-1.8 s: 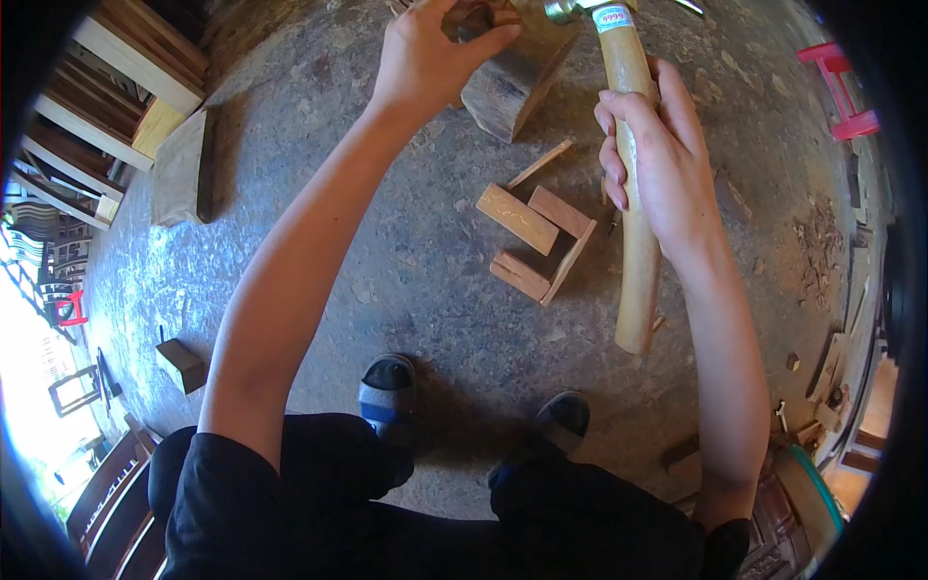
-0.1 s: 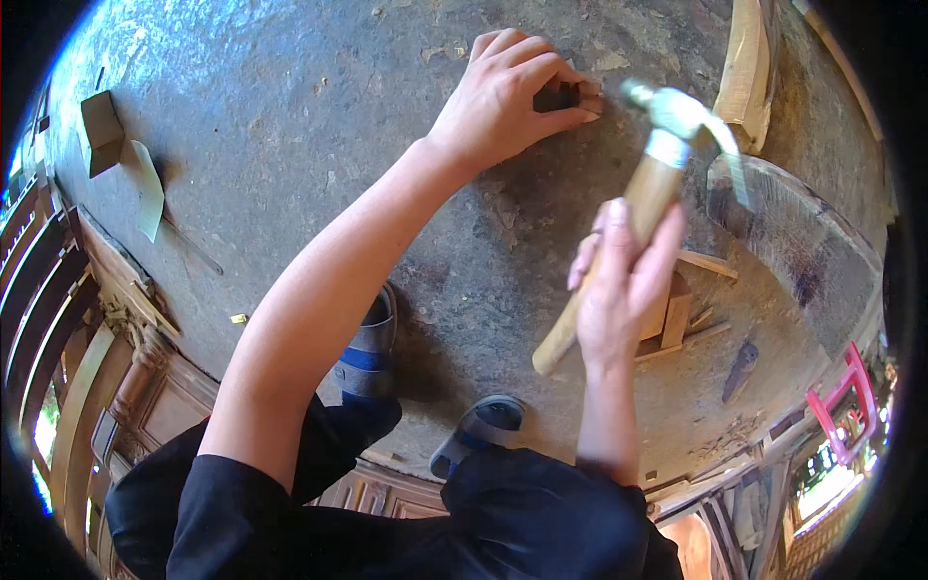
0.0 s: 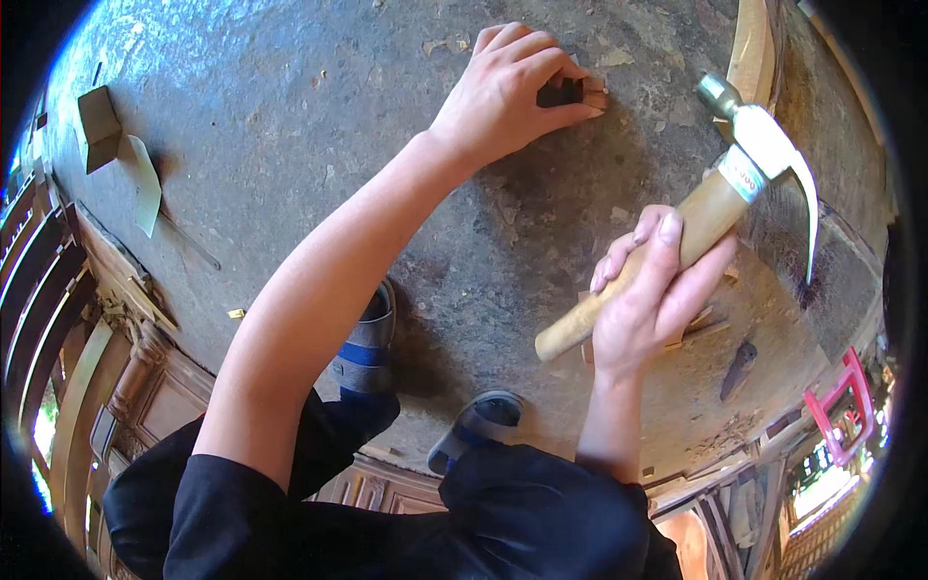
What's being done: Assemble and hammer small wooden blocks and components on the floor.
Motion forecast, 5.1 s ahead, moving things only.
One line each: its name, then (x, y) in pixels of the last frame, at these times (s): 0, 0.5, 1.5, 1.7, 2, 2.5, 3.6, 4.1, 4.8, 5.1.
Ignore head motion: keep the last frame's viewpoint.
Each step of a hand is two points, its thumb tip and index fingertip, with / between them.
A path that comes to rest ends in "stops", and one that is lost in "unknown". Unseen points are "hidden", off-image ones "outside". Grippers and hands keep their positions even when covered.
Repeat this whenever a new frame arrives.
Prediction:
claw hammer with wooden handle: (699, 220) (640, 192) (642, 202) (641, 200) (629, 202) (651, 282) (645, 449) stops
small reddish-brown wood piece: (584, 93) (591, 93) (588, 96) (589, 96) (583, 94) (690, 59) (748, 434) (713, 452) (709, 391) (704, 400)
left hand: (594, 113)/(581, 76) (596, 115)/(581, 76) (594, 115)/(583, 77) (590, 97)/(589, 64) (598, 111)/(594, 75) outside/(646, 54) (741, 407)/(763, 338) (704, 423)/(773, 362) (668, 372)/(690, 333) (656, 358)/(691, 329)
right hand: (665, 213)/(678, 191) (619, 206)/(645, 182) (609, 209)/(647, 181) (609, 202)/(639, 178) (608, 207)/(636, 181) (626, 272)/(651, 242) (702, 412)/(724, 386) (722, 416)/(730, 378) (713, 378)/(706, 351) (714, 385)/(705, 358)

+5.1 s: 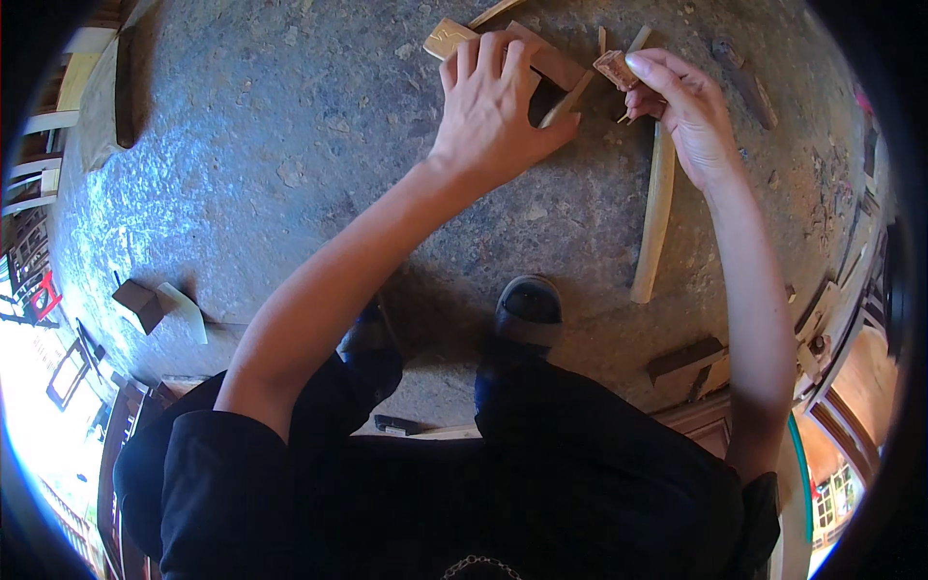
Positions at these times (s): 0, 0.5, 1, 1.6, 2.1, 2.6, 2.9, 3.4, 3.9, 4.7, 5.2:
small reddish-brown wood piece: (616, 70) (598, 76) (578, 100) (601, 105) (602, 147) (593, 150) stops
U-shaped wooden assembly: (563, 101) (563, 101) (563, 101) (563, 101) (563, 101) (563, 101) (539, 117) (534, 137) (628, 37) (464, 36) (463, 32)
yellowish wooden block: (461, 46) (461, 46) (461, 46) (461, 46) (461, 46) (490, 70) (488, 70) (481, 22) (489, 36) (493, 60) (491, 59)
left hand: (576, 111)/(550, 49) (593, 120)/(587, 50) (564, 113)/(577, 78) (562, 133)/(558, 66) (554, 132)/(525, 47) (512, 93)/(486, 12) (466, 70)/(493, 27) (472, 63)/(454, 23) (518, 79)/(467, 48) (532, 86)/(456, 25) (529, 92)/outside
right hand: (647, 64)/(623, 63) (621, 88)/(621, 61) (598, 118)/(605, 86) (606, 122)/(622, 102) (605, 157)/(614, 124) (583, 116)/(581, 62) (578, 91)/(554, 61) (613, 145)/(612, 126) (716, 54)/(677, 51) (555, 17)/(532, 12) (536, 10)/outside

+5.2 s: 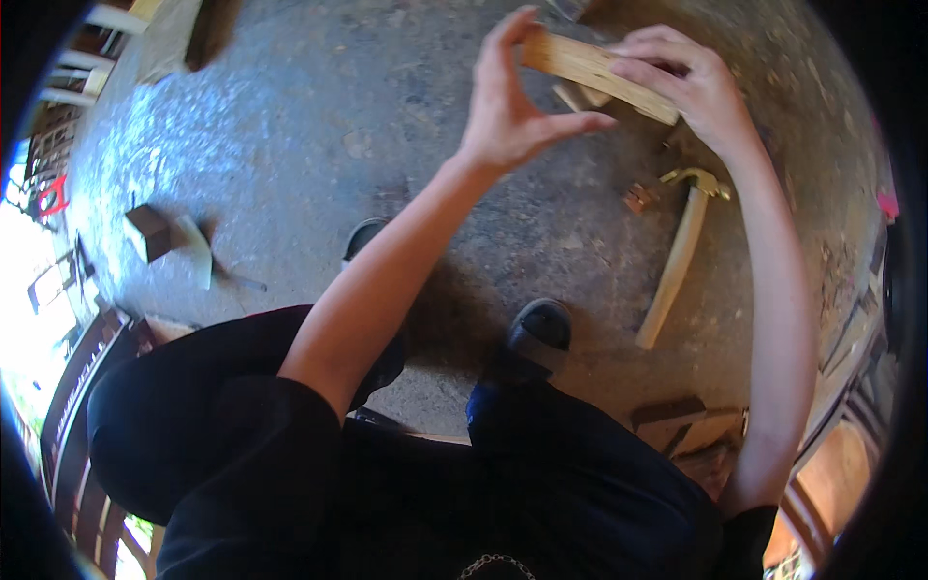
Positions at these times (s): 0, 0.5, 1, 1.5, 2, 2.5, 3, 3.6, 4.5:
claw hammer with wooden handle: (684, 244) (684, 244) (684, 244) (684, 244) (684, 244) (684, 244) (678, 242) (705, 222) (668, 192)
U-shaped wooden assembly: (597, 72) (585, 71) (599, 64) (610, 75) (626, 79) (638, 86) (629, 88) (603, 106) (593, 97)
left hand: (605, 135)/(532, 17) (597, 124)/(585, 64) (594, 111)/(593, 56) (579, 105)/(589, 56) (575, 103)/(582, 54) (576, 108)/(586, 59) (564, 102)/(574, 50) (562, 113)/(570, 62) (578, 108)/(588, 61)
right hand: (630, 69)/(624, 57) (627, 110)/(603, 53) (634, 109)/(623, 57) (624, 111)/(617, 61) (620, 110)/(612, 61) (629, 108)/(642, 44) (682, 210)/(714, 209) (710, 191)/(700, 161) (657, 162)/(674, 128)

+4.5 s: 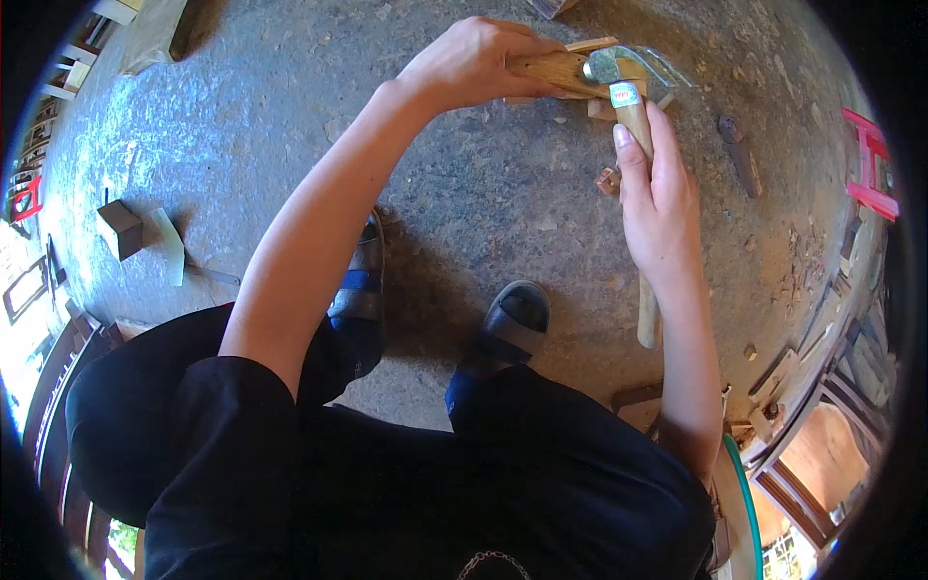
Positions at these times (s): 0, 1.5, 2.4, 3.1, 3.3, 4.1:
claw hammer with wooden handle: (638, 159) (696, 186) (666, 220) (676, 225) stops
U-shaped wooden assembly: (568, 72) (581, 66) (582, 94) (576, 103) (578, 99) (589, 67)
yellowish wooden block: (525, 97) (566, 89) hidden hidden hidden (588, 121)
left hand: (549, 93)/(560, 51) (557, 86)/(561, 43) (559, 109)/(580, 62) (550, 118)/(579, 82) (556, 122)/(573, 81) (577, 108)/(576, 70)
right hand: (627, 134)/(641, 106) (688, 149)/(711, 126) (651, 187)/(698, 165) (617, 181)/(667, 152) (614, 181)/(665, 151) (597, 176)/(642, 137)

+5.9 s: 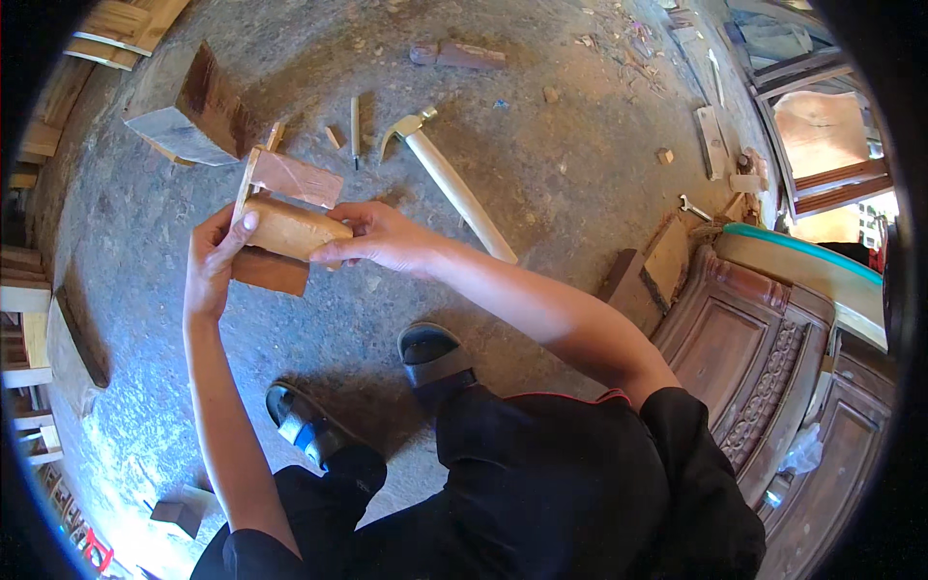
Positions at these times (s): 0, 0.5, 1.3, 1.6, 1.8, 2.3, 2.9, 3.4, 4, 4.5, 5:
U-shaped wooden assembly: (248, 196) (255, 188) (259, 145) (267, 147) (266, 160) (280, 193) (283, 231) (204, 229) (181, 197) (189, 205) (197, 211)
yellowish wooden block: (296, 231) (306, 220) (306, 166) (308, 173) (307, 185) (320, 215) (320, 248) (233, 246) (197, 217) (207, 225) (211, 230)
left hand: (253, 214)/(263, 200) (267, 202)/(277, 202) (244, 122)/(270, 148) (260, 158)/(274, 141) (259, 168)/(276, 150) (283, 228)/(283, 199) (288, 261)/(285, 238) (211, 257)/(208, 237) (183, 222)/(183, 195) (193, 231)/(188, 205) (195, 234)/(193, 205)
right hand: (319, 262)/(317, 238) (323, 247)/(327, 226) (347, 195)/(334, 173) (350, 203)/(334, 174) (349, 213)/(337, 178) (350, 240)/(341, 187) (356, 261)/(343, 227) (337, 262)/(331, 213) (342, 267)/(337, 227) (343, 265)/(335, 246) (344, 263)/(337, 250)

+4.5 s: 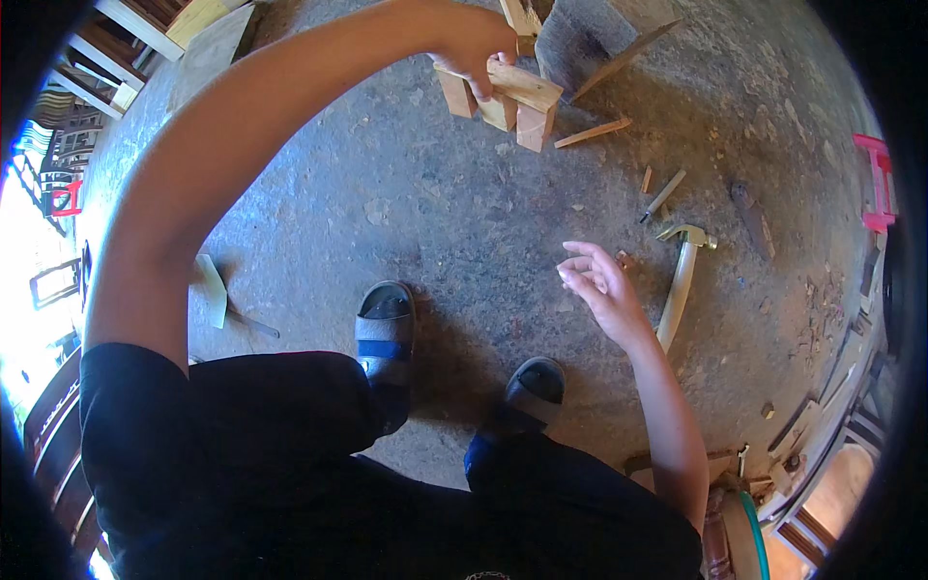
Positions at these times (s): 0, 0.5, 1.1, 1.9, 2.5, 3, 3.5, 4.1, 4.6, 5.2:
U-shaped wooden assembly: (500, 80) (501, 92) (487, 101) (494, 84) (489, 84) (553, 151) (622, 222) (613, 229) stops
yellowish wooden block: (497, 112) (496, 119) (495, 117) (493, 115) (487, 114) (537, 178) hidden hidden hidden hidden
thin metal nail: hidden hidden hidden hidden hidden (645, 261) (627, 214) (618, 222) (618, 215) hidden
left hand: (484, 103)/(494, 76) (479, 105)/(501, 83) (469, 115)/(509, 81) (475, 105)/(501, 66) (470, 100)/(494, 67) (528, 166)/(558, 135) (598, 230)/(621, 195) (594, 241)/(626, 198) (596, 241)/(624, 199) (597, 232)/(612, 200)
right hand: (571, 272)/(570, 246) (573, 272)/(570, 251) (554, 282)/(555, 260) (628, 273)/(640, 259) (619, 258)/(633, 265) (657, 272)/(663, 274) (644, 220)/(652, 217) (632, 225)/(644, 223) (629, 224)/(641, 216) (624, 229)/(636, 224)

